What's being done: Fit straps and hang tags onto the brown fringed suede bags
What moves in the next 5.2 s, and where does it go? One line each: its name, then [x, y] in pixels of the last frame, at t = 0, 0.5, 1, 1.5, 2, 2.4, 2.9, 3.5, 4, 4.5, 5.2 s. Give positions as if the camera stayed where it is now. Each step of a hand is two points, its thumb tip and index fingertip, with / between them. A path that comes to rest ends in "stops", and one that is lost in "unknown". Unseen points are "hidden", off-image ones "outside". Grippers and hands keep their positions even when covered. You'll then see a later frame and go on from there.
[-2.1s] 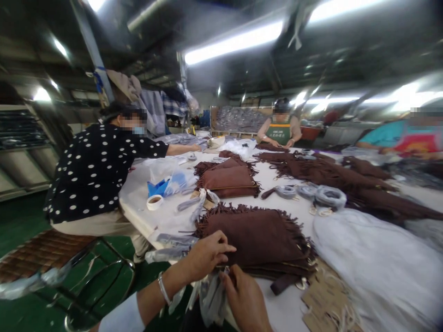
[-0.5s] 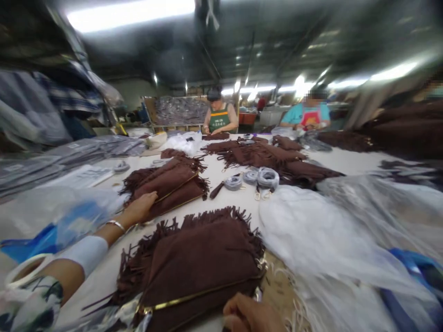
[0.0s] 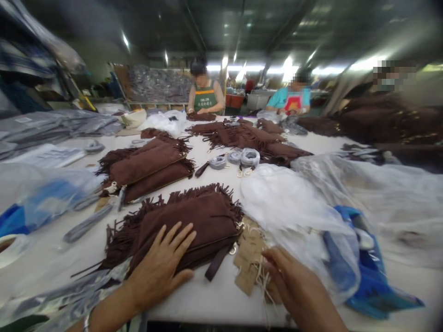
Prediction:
brown fringed suede bag: [186, 226] [184, 209] [184, 210] [184, 210] [184, 210] [184, 210] [184, 210] [182, 207] [177, 231] [179, 226] [171, 232]
kraft hang tag with string: hidden hidden [246, 238] [238, 238] [268, 217] [269, 226] hidden hidden hidden hidden hidden
bunch of kraft hang tags: [253, 258] [251, 255] [247, 253] [248, 255] [250, 251] [246, 245] [219, 241] [219, 241] [219, 241] [219, 241] hidden
left hand: [191, 268]/[197, 234] [197, 243]/[202, 220] [244, 257]/[240, 253] [239, 245]/[233, 246] [244, 263]/[242, 263] [233, 248]/[237, 252] [198, 276]/[201, 267] [140, 249]/[141, 249] [112, 313]/[117, 325] [116, 289]/[118, 285] [85, 308]/[92, 303]
right hand: [269, 267]/[260, 260] [271, 272]/[260, 261] [264, 251]/[256, 248] [257, 245]/[253, 228] [269, 215]/[264, 213] [271, 223]/[273, 212] unknown

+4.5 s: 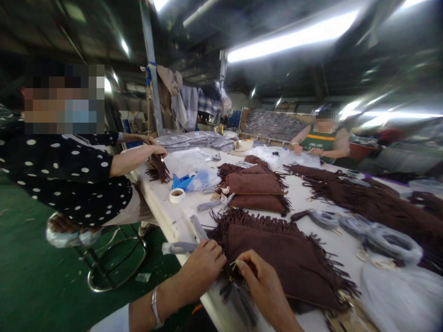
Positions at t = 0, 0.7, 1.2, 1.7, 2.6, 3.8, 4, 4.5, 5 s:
brown fringed suede bag: [278, 260] [274, 260] [273, 258] stops
left hand: [223, 268]/[223, 266] [208, 263]/[209, 263] [205, 262]/[207, 264] [205, 260]/[207, 261] [204, 259]/[207, 262] [213, 271]/[211, 282] [214, 273]/[210, 292] [217, 290]/[212, 294] [214, 279]/[211, 285]
right hand: [241, 260]/[239, 269] [224, 254]/[221, 258] [222, 258]/[219, 265] [222, 256]/[220, 263] [222, 255]/[219, 260] [221, 272]/[214, 274] [219, 276]/[217, 284] [220, 281]/[220, 292] [219, 273]/[218, 281]

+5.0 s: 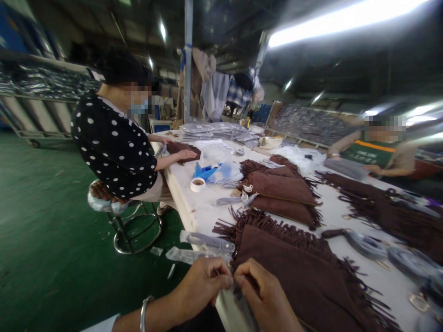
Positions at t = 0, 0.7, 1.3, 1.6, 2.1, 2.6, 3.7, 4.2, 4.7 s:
left hand: [233, 282]/[229, 286] [223, 260]/[226, 260] [221, 259]/[224, 259] [224, 255]/[225, 258] [222, 259]/[225, 261] [226, 266]/[225, 262] [220, 268]/[225, 270] [223, 263]/[227, 266] [216, 262]/[213, 263]
right hand: [240, 277]/[238, 285] [244, 259]/[240, 266] [240, 257]/[236, 264] [240, 258]/[236, 265] [241, 261]/[234, 267] [240, 262]/[235, 270] [244, 264]/[237, 269] [240, 260]/[235, 267] [240, 264]/[233, 263]

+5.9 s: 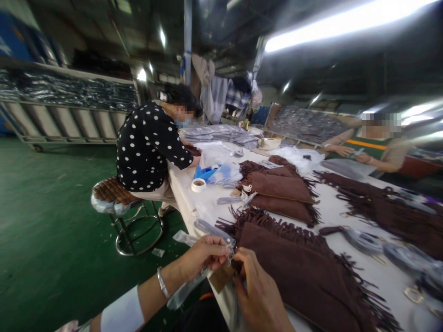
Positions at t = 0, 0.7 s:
kraft hang tag with string: [221, 276] [221, 265]
left hand: [229, 251]/[228, 257] [218, 267]/[228, 258]
right hand: [244, 278]/[233, 260] [238, 263]/[230, 264]

